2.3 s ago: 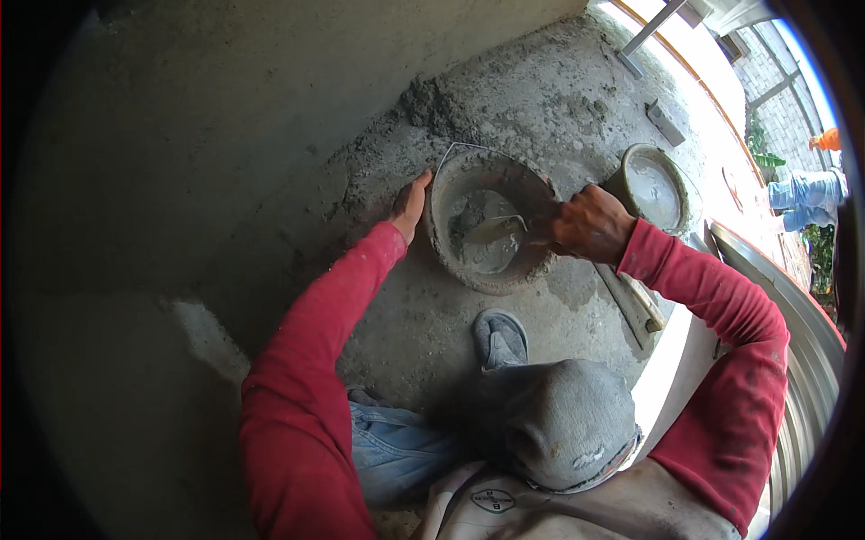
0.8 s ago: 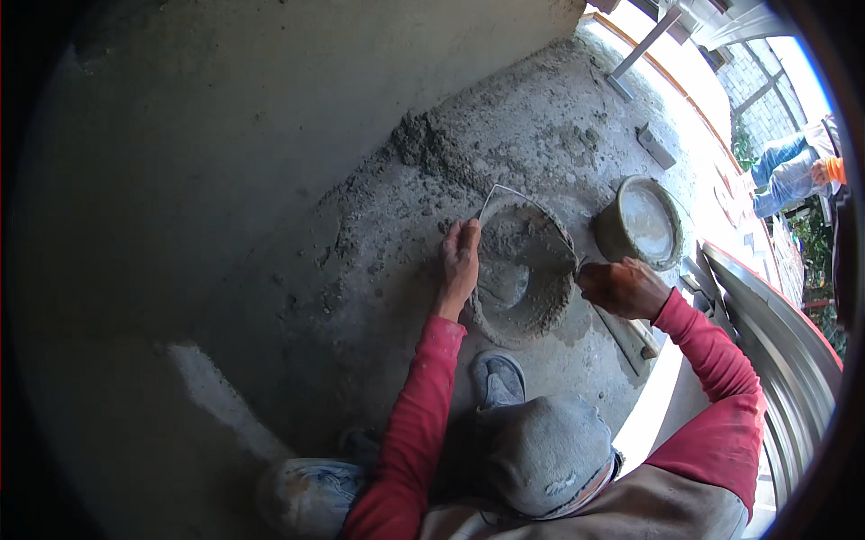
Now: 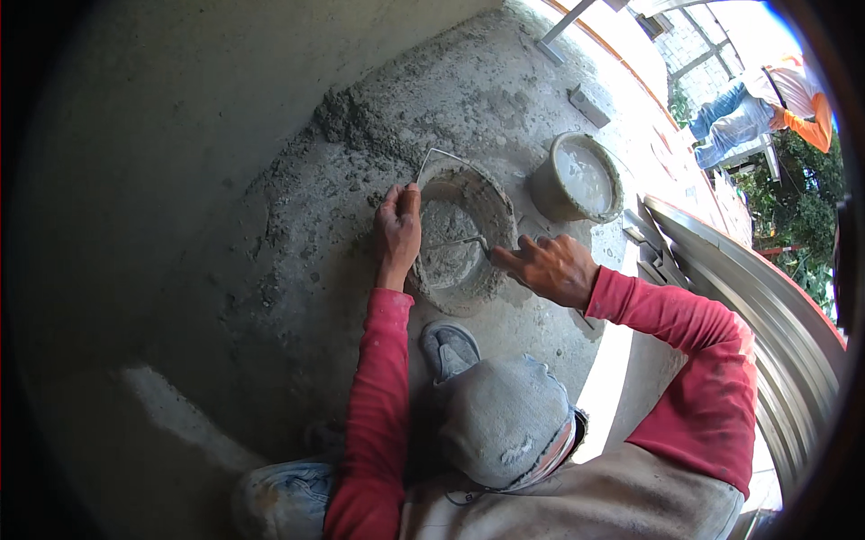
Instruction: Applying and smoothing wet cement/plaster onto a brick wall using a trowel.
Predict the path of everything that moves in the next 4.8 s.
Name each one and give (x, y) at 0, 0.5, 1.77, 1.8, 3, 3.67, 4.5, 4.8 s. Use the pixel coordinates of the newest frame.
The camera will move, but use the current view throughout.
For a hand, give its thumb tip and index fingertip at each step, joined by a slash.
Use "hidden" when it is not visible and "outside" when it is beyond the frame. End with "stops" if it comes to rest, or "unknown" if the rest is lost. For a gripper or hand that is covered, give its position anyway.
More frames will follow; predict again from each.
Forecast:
pointed trowel with wooden handle: (473, 243) (497, 258) (464, 234) (468, 216) (478, 222) (485, 195) (489, 195) (481, 226)
left hand: (417, 183)/(413, 207) (430, 190)/(422, 213) (431, 182)/(425, 204) (434, 182)/(426, 205) (431, 182)/(424, 207) (437, 185)/(430, 209) (426, 180)/(423, 203) (416, 187)/(412, 212)
right hand: (518, 259)/(495, 236) (514, 272)/(514, 273) (504, 261)/(502, 242) (509, 252)/(509, 232) (512, 255)/(507, 238) (520, 232)/(516, 218) (514, 236)/(506, 219) (514, 265)/(514, 252)

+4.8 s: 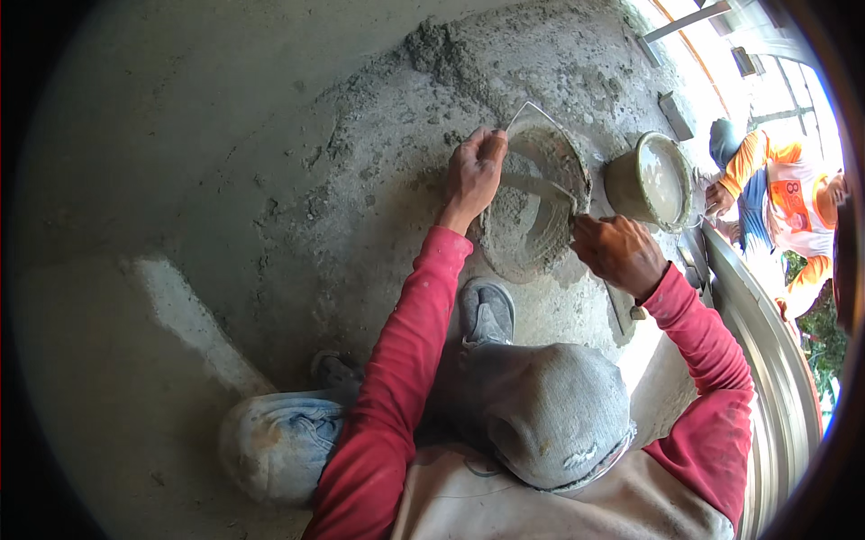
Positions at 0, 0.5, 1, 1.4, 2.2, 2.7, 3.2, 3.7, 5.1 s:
mortar bucket with wire handle: (531, 202) (546, 217) (526, 197) (406, 167) (341, 340) (328, 334) (340, 339) (334, 338) (342, 342)
pointed trowel with wooden handle: (558, 194) (597, 185) (533, 229) (480, 193) (278, 336) hidden (339, 250) (377, 294) (381, 310)
left hand: (506, 134)/(494, 159) (560, 162)/(529, 178) (506, 153)/(479, 170) (393, 155)/(374, 188) (295, 397)/(320, 405) (275, 363)/(299, 375) (289, 360)/(313, 376) (294, 387)/(314, 396) (295, 363)/(319, 371)
right hand: (580, 244)/(583, 230) (619, 230)/(622, 220) (552, 262)/(558, 254) (511, 210)/(513, 196) (295, 276)/(264, 268) unknown

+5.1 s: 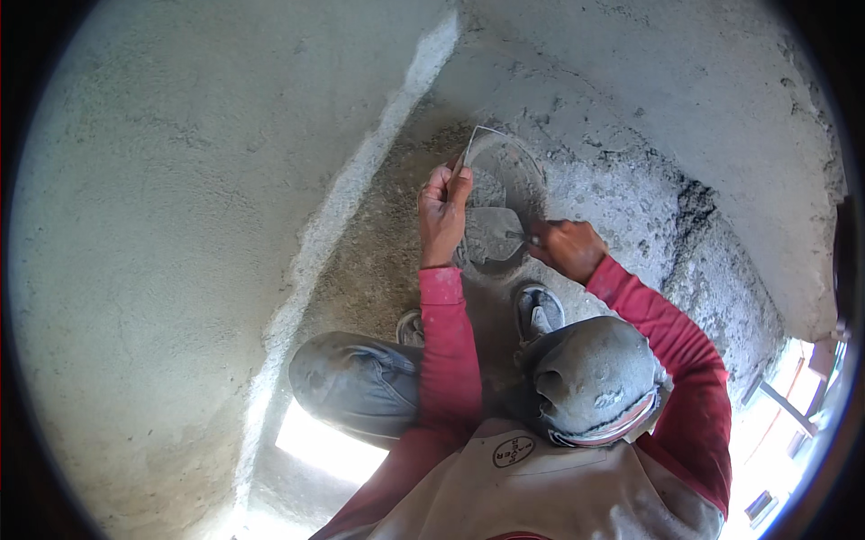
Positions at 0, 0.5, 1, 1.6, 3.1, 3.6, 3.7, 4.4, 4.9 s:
mortar bucket with wire handle: (497, 205) (472, 208) (483, 193) (501, 207) (510, 202) (474, 201) (462, 208) (501, 195) (529, 201)
pointed trowel with wooden handle: (508, 235) (491, 142) outside (509, 240) (534, 206) (512, 220) (511, 198) (618, 158) (517, 238)
left hand: (466, 168)/(458, 193) (397, 180)/(403, 181) (428, 161)/(425, 185) (469, 172)/(461, 198) (494, 172)/(481, 196) (404, 189)/(396, 192) (391, 197)/(388, 189) (455, 170)/(445, 196) (505, 171)/(489, 194)
right hand: (535, 252)/(540, 240) (558, 152)/(564, 134) outside/(682, 9) (537, 253)/(540, 241) (563, 226)/(558, 213) (544, 235)/(551, 224) (556, 211)/(561, 195) (663, 198)/(666, 196) (542, 253)/(545, 240)

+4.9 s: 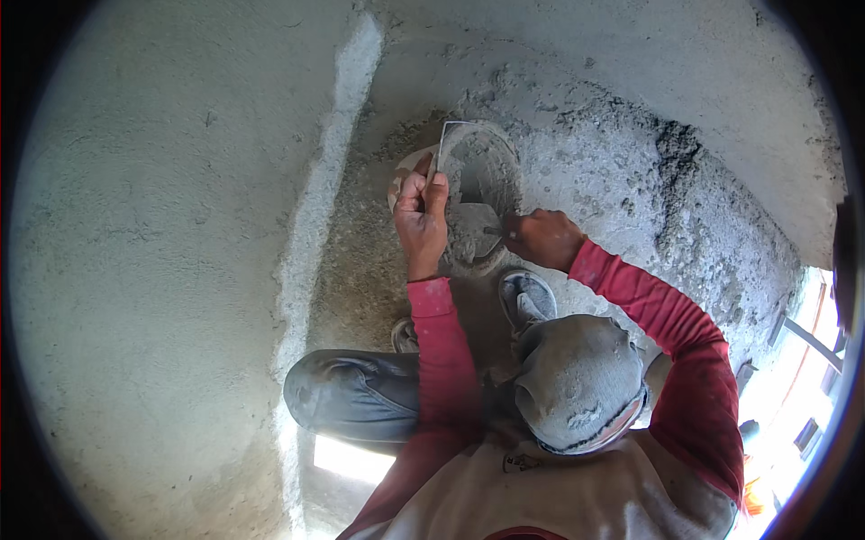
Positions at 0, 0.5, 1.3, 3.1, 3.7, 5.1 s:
mortar bucket with wire handle: (473, 197) (413, 192) (480, 173) (578, 156) (505, 180) (627, 141)
pointed trowel with wooden handle: (484, 229) (474, 196) (560, 141) (579, 144) (550, 183) (567, 177)
left hand: (439, 173)/(431, 200) (319, 214)/(319, 202) (414, 157)/(416, 186) (520, 144)/(504, 183) (393, 202)/(399, 228) (592, 138)/(558, 167)
right hand: (513, 239)/(515, 225) (535, 201)/(538, 180) (611, 169)/(613, 153) (628, 167)/(624, 141) (617, 180)/(617, 157) (613, 208)/(617, 188)

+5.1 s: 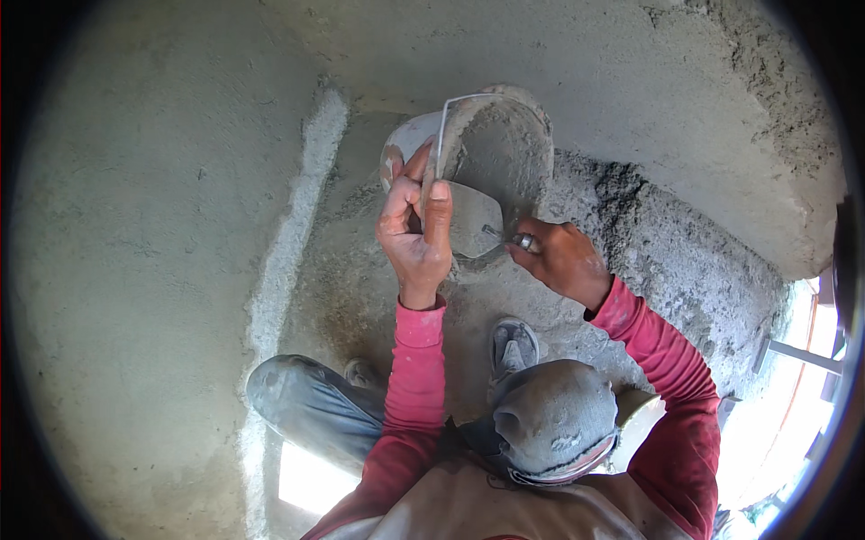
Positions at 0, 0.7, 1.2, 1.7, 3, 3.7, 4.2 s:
mortar bucket with wire handle: (484, 182) (323, 254) (484, 219) (543, 211) (553, 201) stops
pointed trowel with wooden handle: (482, 227) outside (562, 259) (536, 226) (532, 241) stops
left hand: (441, 185)/(425, 214) (253, 289)/(269, 315) (437, 172)/(421, 194) (554, 147)/(551, 152) (546, 126)/(559, 142) (567, 123)/(575, 138) (564, 123)/(570, 136)
right hand: (517, 250)/(524, 231) outside/(465, 10) (579, 293)/(569, 300) (555, 279)/(560, 261) (499, 454)/(528, 446) (471, 481)/(512, 473) (459, 489)/(507, 490)

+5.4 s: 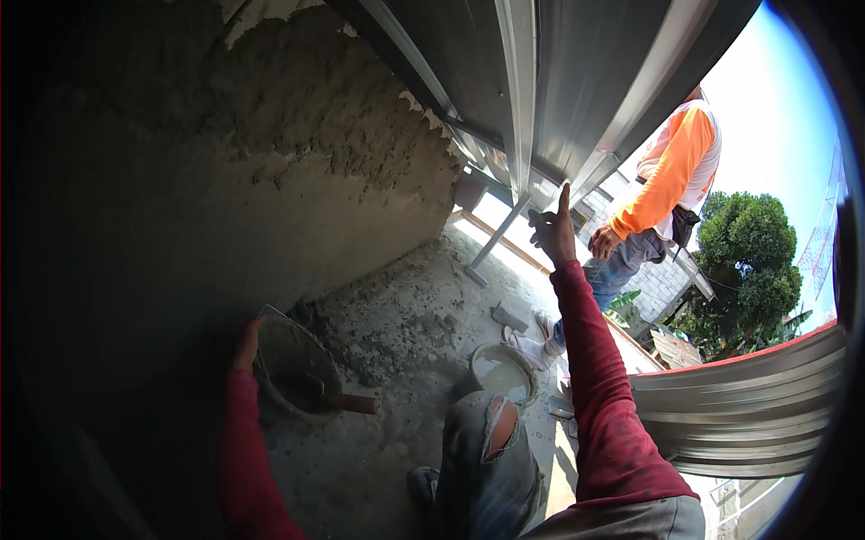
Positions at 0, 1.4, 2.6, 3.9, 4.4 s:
mortar bucket with wire handle: (297, 370) hidden (320, 380) stops
left hand: (258, 314)/(260, 314) (317, 320)/(315, 319) (300, 322)/(297, 327) (315, 326)/(305, 336) (306, 326)/(298, 337)

